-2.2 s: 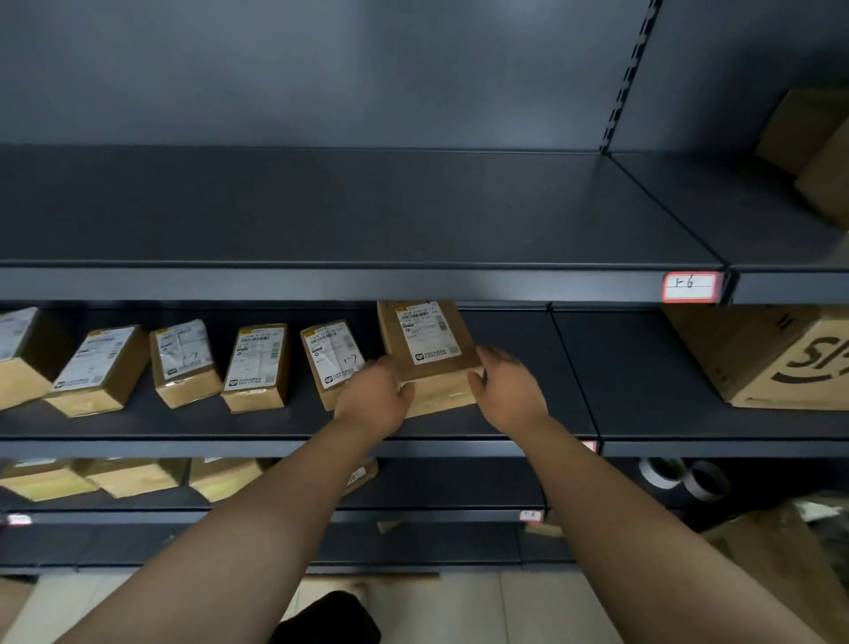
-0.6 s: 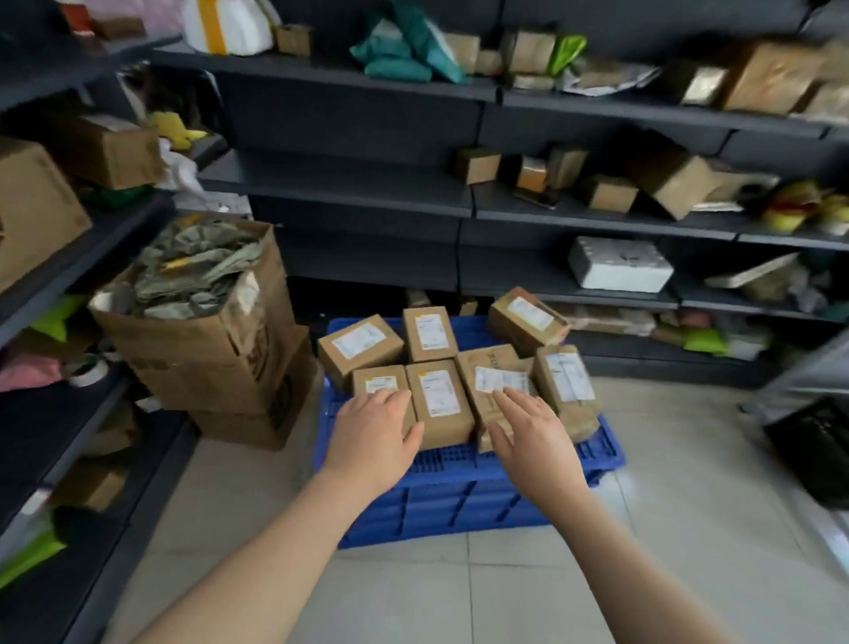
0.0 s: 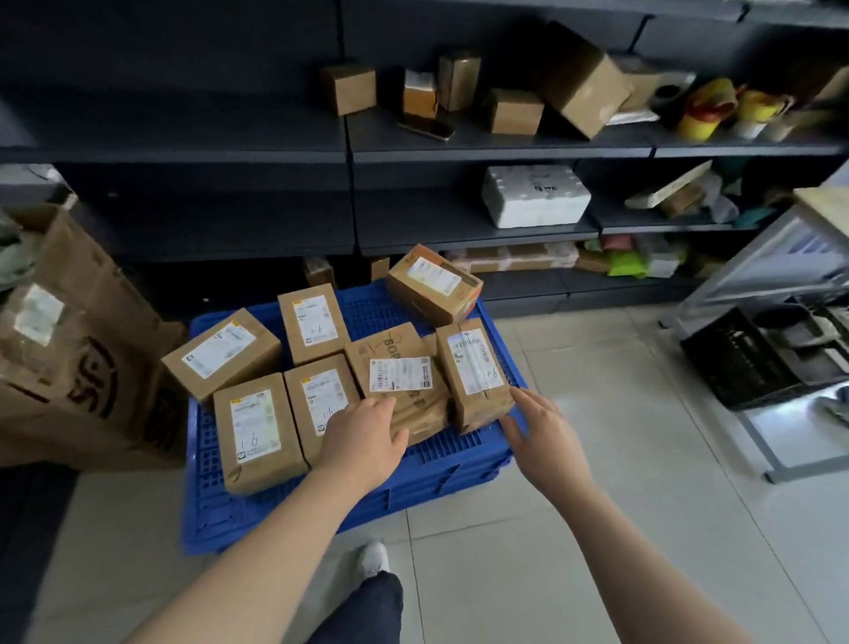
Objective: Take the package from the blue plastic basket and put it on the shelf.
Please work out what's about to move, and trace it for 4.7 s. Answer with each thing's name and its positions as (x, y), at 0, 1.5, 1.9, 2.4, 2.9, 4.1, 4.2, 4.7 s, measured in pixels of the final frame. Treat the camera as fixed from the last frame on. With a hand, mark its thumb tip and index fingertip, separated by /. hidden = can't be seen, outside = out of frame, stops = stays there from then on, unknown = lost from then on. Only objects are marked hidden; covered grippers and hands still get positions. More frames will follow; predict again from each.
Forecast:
narrow taped box with blue-cornered label: (474, 372) (463, 285) (263, 345) hidden hidden hidden hidden hidden
left hand: (407, 420)/(396, 394) (467, 320)/(436, 293) (290, 415)/(195, 396) unknown
right hand: (505, 412)/(501, 383) (496, 308)/(482, 288) (338, 364)/(301, 325) unknown

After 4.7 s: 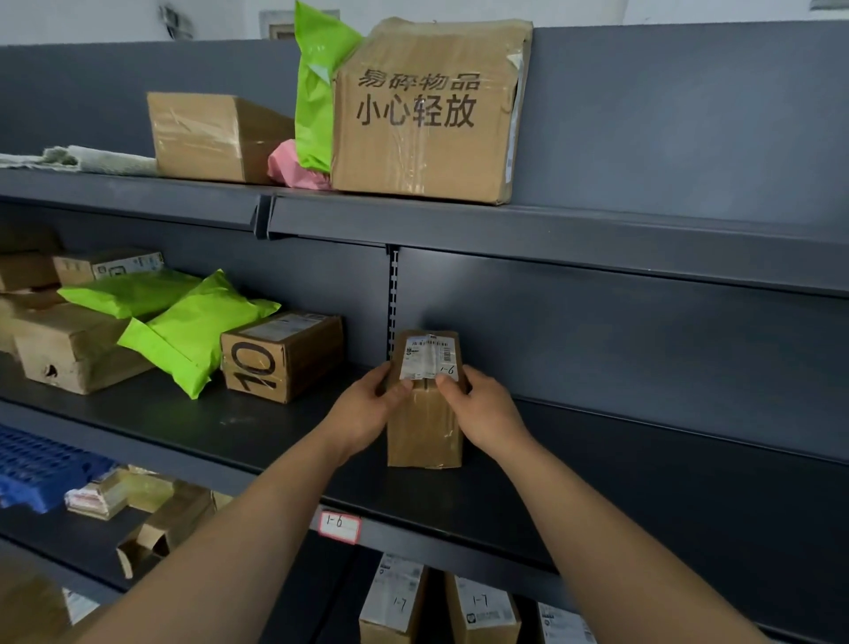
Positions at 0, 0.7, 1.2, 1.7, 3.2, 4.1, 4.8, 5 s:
left hand: (413, 379)/(397, 358) (599, 472)/(582, 423) unknown
right hand: (437, 370)/(438, 368) (658, 489)/(661, 459) unknown

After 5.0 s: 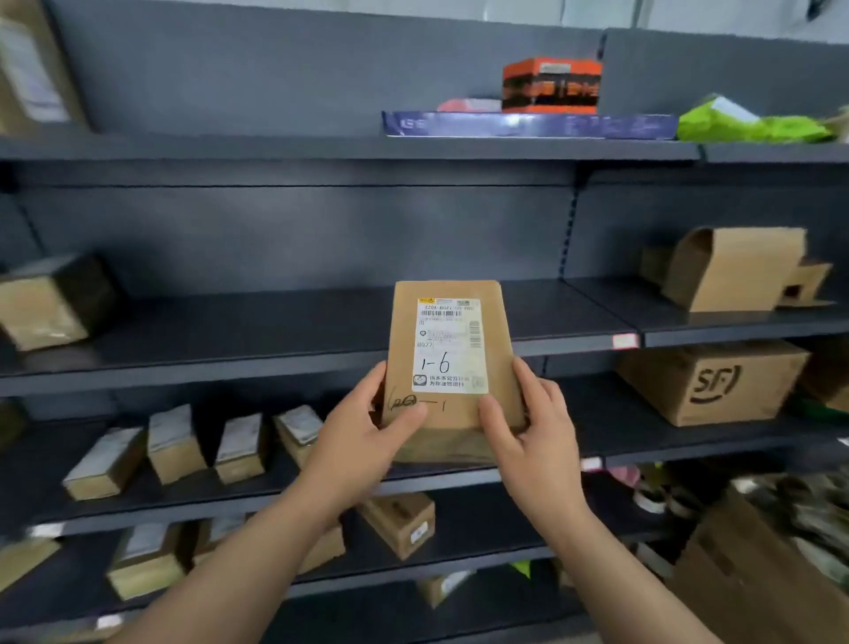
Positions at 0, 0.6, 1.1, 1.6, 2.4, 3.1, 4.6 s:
brown 1-6 box with scribble and shiny tape: (450, 368) (193, 287) (161, 289) (154, 288) (161, 292) stops
left hand: (427, 403)/(418, 358) (178, 289)/(163, 275) (139, 280)/(125, 276) (133, 280)/(125, 274) (255, 313)/(261, 293) (713, 627)/(709, 582) outside
right hand: (484, 394)/(513, 347) (222, 284)/(224, 268) (177, 275)/(186, 274) (164, 270)/(181, 273) (293, 321)/(311, 309) outside outside

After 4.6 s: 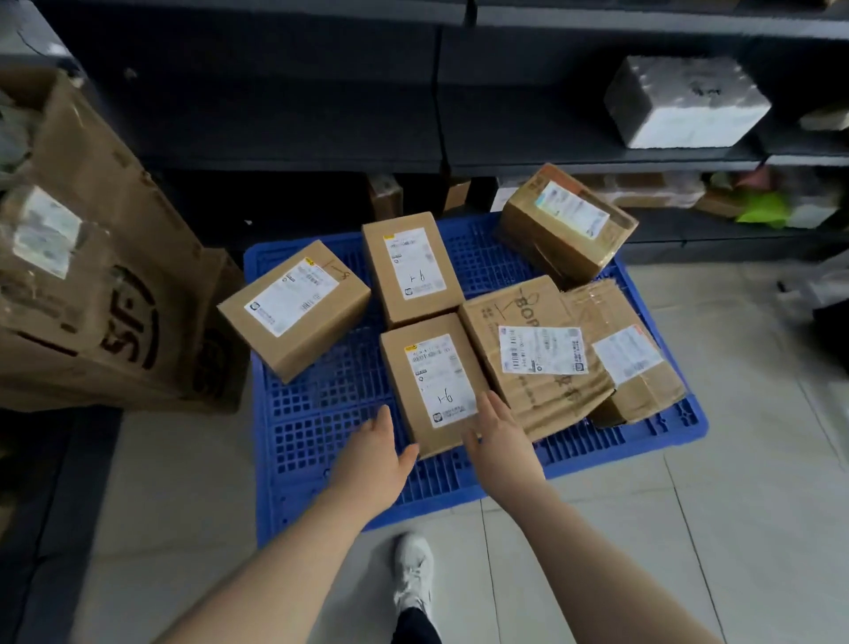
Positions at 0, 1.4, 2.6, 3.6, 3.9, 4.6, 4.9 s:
plain brown box with 1-6 label: (436, 381) outside hidden hidden hidden hidden hidden

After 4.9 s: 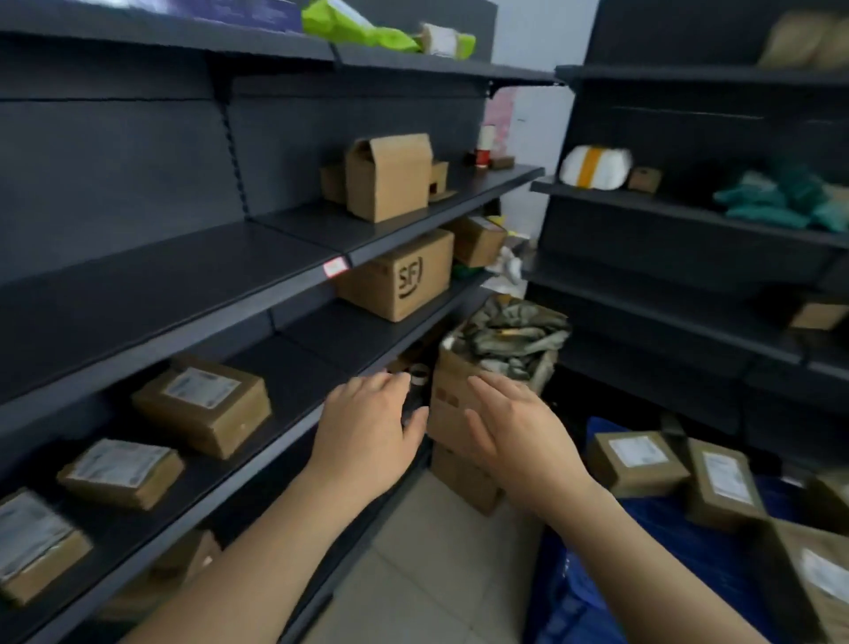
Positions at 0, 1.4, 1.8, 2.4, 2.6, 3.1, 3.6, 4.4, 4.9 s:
large BOPP-printed cardboard box: (809, 578) (809, 578) (820, 584) outside outside (705, 356) (469, 350) (85, 273) outside
left hand: (428, 400)/(412, 370) (831, 556)/(801, 532) (837, 601)/(780, 552) outside/(839, 514) outside/(835, 457) (749, 379)/(687, 341) (491, 399)/(437, 346) (69, 257)/outside outside
right hand: (466, 409)/(469, 376) outside outside outside outside (779, 376)/(782, 338) (543, 375)/(542, 326) (153, 224)/(138, 193) outside

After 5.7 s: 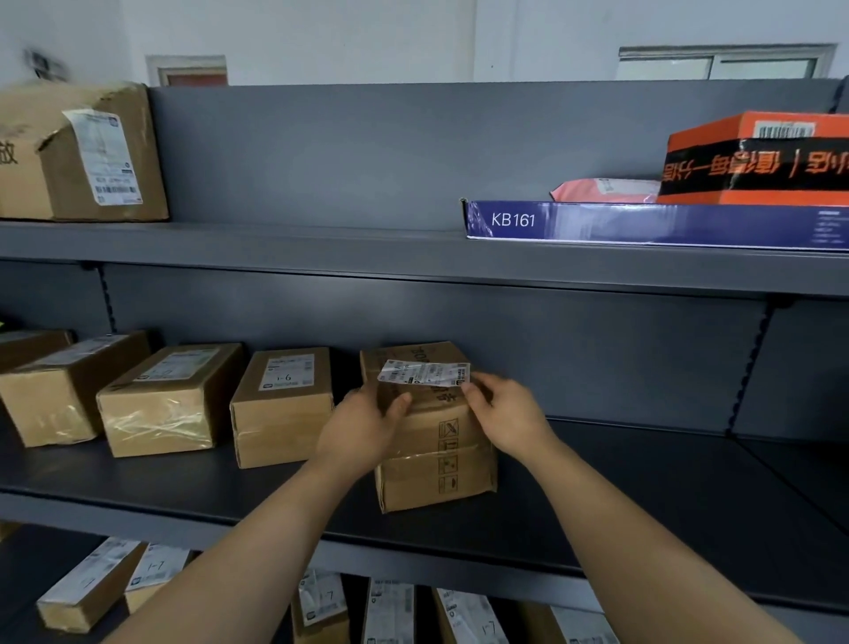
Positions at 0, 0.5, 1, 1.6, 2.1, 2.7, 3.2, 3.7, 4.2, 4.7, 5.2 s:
left hand: (409, 392)/(390, 385) (506, 481)/(487, 457) outside unknown
right hand: (466, 379)/(466, 368) (573, 457)/(570, 422) outside unknown

